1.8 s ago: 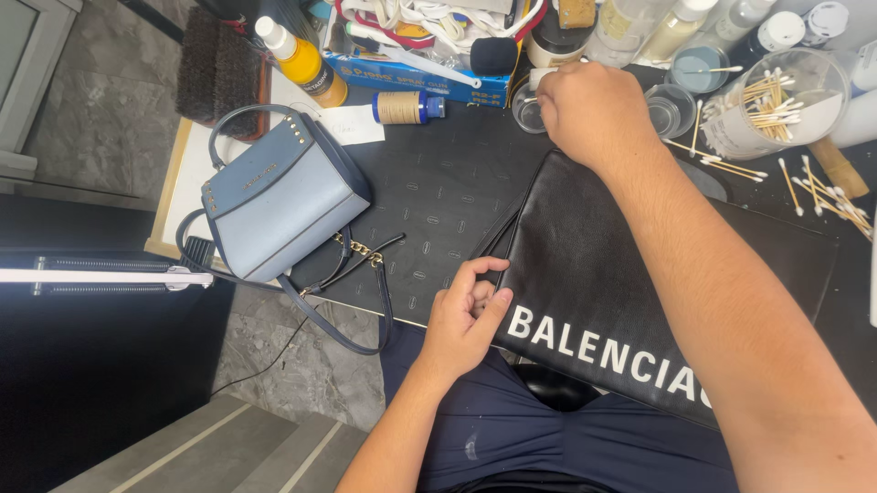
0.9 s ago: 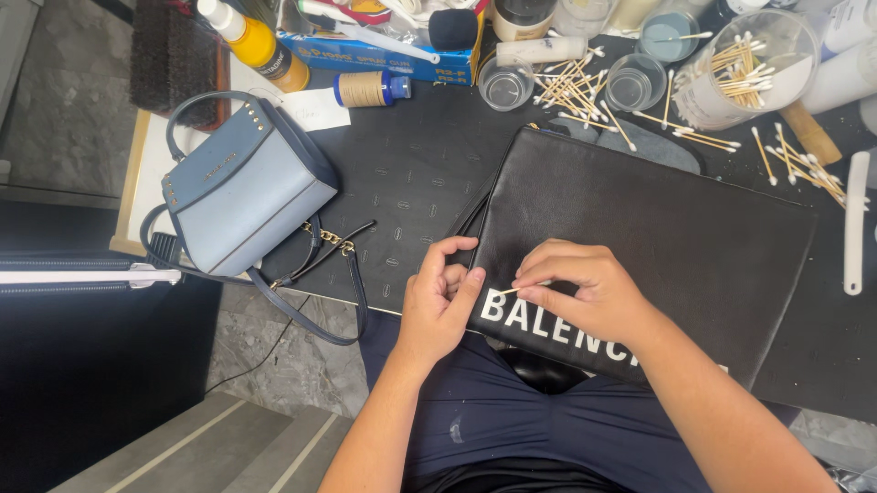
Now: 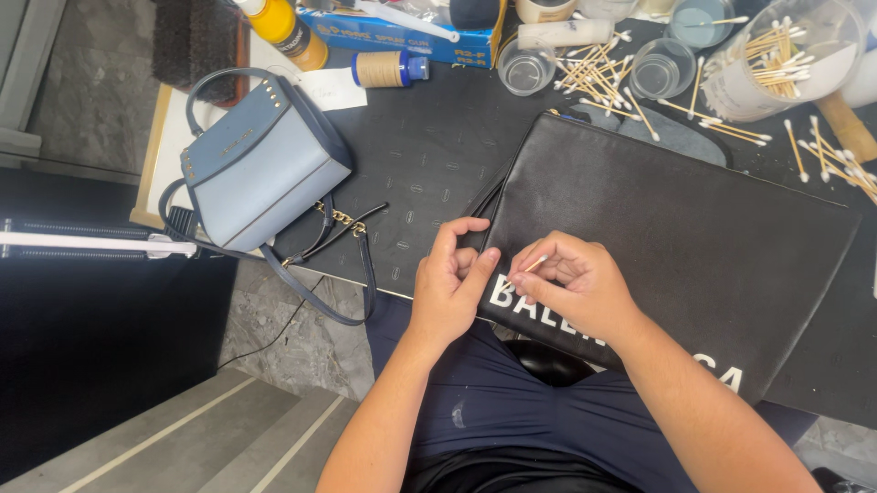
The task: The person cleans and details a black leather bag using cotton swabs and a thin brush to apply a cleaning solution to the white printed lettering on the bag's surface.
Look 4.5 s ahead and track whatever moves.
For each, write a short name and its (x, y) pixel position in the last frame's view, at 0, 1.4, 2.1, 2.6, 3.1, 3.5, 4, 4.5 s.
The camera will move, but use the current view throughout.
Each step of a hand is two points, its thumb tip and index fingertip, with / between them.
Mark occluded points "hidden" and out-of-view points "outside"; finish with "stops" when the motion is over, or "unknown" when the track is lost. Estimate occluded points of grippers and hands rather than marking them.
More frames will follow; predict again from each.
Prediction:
wooden cotton swab: (525, 273) (523, 277) (544, 48) (535, 57) (542, 272) (529, 287) stops
left hand: (493, 251)/(484, 226) (496, 248)/(483, 247) (498, 249)/(487, 248) (495, 253)/(488, 241) (488, 298)/(487, 231) (484, 305)/(480, 309) (477, 300)/(486, 302) (485, 296)/(460, 296)
right hand: (522, 281)/(528, 275) (515, 284)/(519, 279) (527, 50)/(538, 50) (524, 59)/(534, 57) (544, 275)/(549, 266) (527, 294)/(531, 286) (523, 297)/(523, 292) (518, 293)/(522, 289)

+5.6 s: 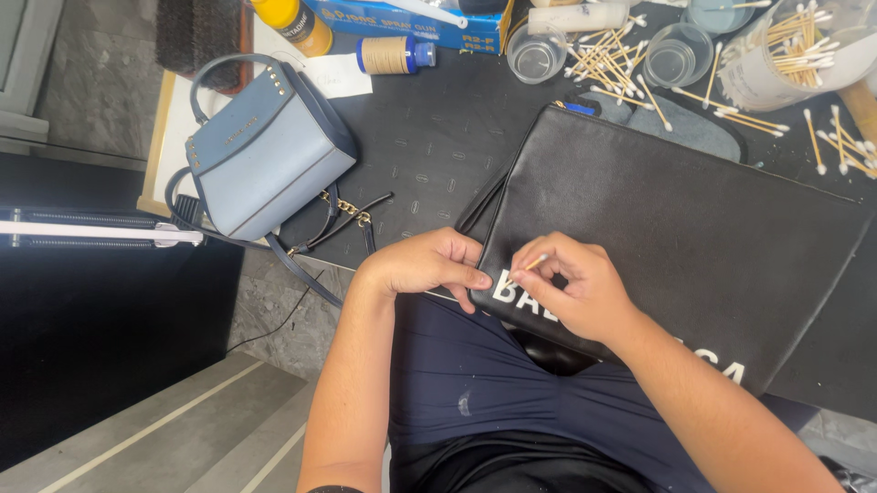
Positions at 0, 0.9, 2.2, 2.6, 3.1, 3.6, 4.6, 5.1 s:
wooden cotton swab: (526, 270) (522, 278) (518, 270) (521, 272) (517, 280) (542, 255) (540, 277) (535, 289)
left hand: (492, 280)/(454, 275) (494, 280)/(464, 284) (500, 257)/(479, 285) (501, 257)/(476, 284) (503, 257)/(476, 282) (501, 258)/(476, 283) (512, 296)/(499, 289) (511, 294)/(494, 291)
right hand: (520, 277)/(527, 270) (516, 282)/(518, 277) (515, 276)/(516, 271) (519, 279)/(519, 271) (514, 286)/(510, 280) (537, 260)/(542, 255) (535, 286)/(538, 276) (528, 294)/(526, 283)

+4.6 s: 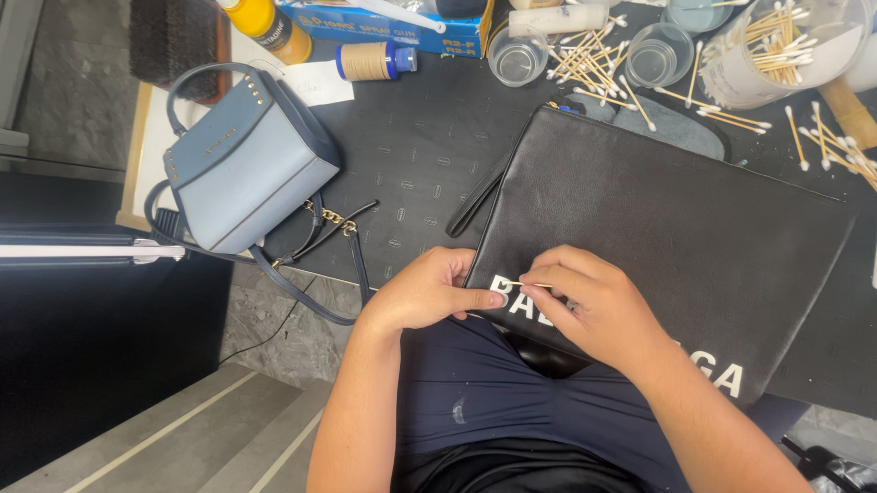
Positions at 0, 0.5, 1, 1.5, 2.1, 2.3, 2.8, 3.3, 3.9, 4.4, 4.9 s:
left hand: (502, 303)/(490, 296) (502, 300)/(485, 298) (504, 297)/(487, 295) (503, 297)/(488, 295) (507, 295)/(465, 292) (505, 296)/(484, 296) (506, 294)/(485, 293) (503, 294)/(472, 294) (510, 294)/(470, 291) (506, 294)/(487, 294) (505, 294)/(487, 292)

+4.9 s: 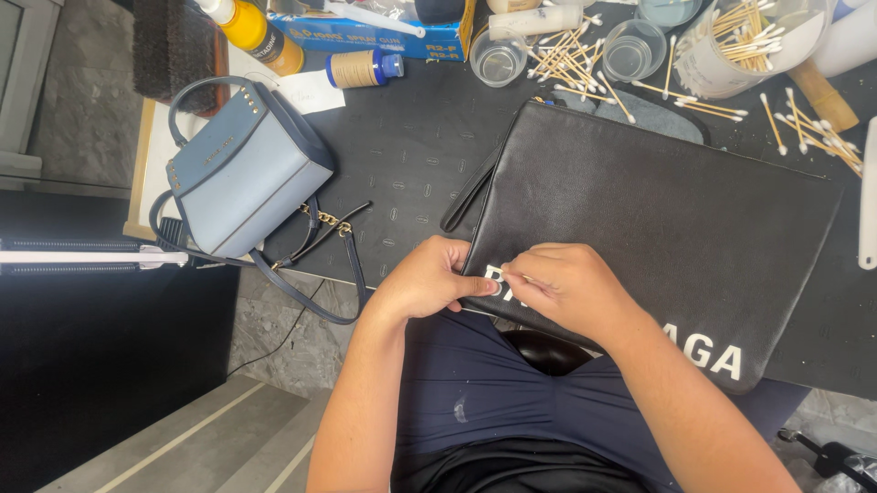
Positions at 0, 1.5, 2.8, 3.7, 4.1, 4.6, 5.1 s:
wooden cotton swab: (526, 279) (527, 277) (570, 172) hidden hidden hidden hidden
left hand: (496, 287)/(478, 286) (493, 262)/(480, 285) (497, 273)/(487, 280) (501, 269)/(479, 282) stops
right hand: (507, 280)/(514, 277) (524, 281)/(519, 274) (562, 177)/(565, 170) (758, 33)/(745, 27) (756, 39)/(741, 37) (764, 49)/(740, 40) (783, 35)/(767, 35)

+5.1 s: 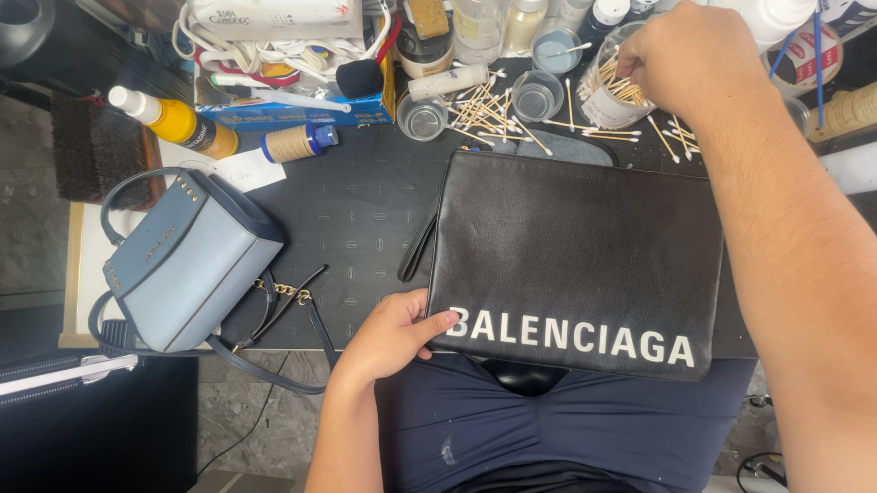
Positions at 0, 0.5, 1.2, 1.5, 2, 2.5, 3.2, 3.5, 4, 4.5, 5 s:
wooden cotton swab: hidden (655, 49) (430, 118) (430, 121) (477, 314) (475, 310) (476, 319) (477, 313) (478, 312) (477, 324) (469, 180)
left hand: (457, 313)/(434, 332) (453, 315)/(432, 334) (452, 311)/(434, 329) (442, 301)/(415, 329) (437, 299)/(437, 296) (438, 287)/(423, 276) (438, 289)/(423, 277) (438, 289)/(423, 279) (439, 288)/(423, 279) (440, 286)/(425, 276) (439, 283)/(429, 271)
right hand: (643, 71)/(631, 72) (661, 54)/(649, 49) (434, 117)/(438, 113) (434, 128)/(441, 117) (483, 312)/(489, 307) (478, 313)/(485, 306) (475, 323)/(484, 316) (476, 315)/(485, 308) (476, 316)/(483, 308) (480, 331)/(480, 323) (469, 190)/(469, 180)

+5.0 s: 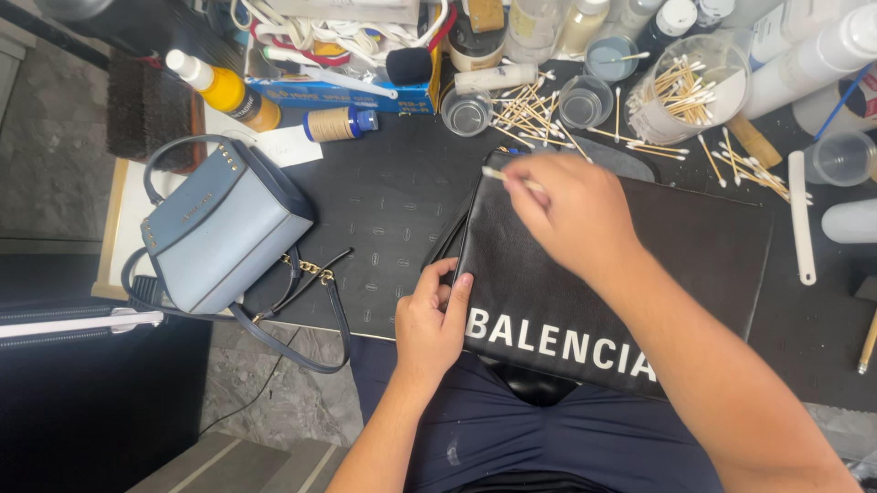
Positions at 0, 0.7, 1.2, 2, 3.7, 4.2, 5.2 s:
black leather Balenciaga pouch: (612, 274) (606, 279) (614, 272) (617, 280) (597, 320) (597, 320) (607, 293)
wooden cotton swab: (514, 179) (473, 114) (509, 281) (501, 314) (498, 317) (503, 306) (495, 332)
right hand: (513, 190)/(514, 179) (465, 106)/(472, 104) (509, 289)/(504, 278) (502, 319)/(498, 311) (499, 323)/(495, 315) (504, 309)/(501, 303) (498, 339)/(493, 329)

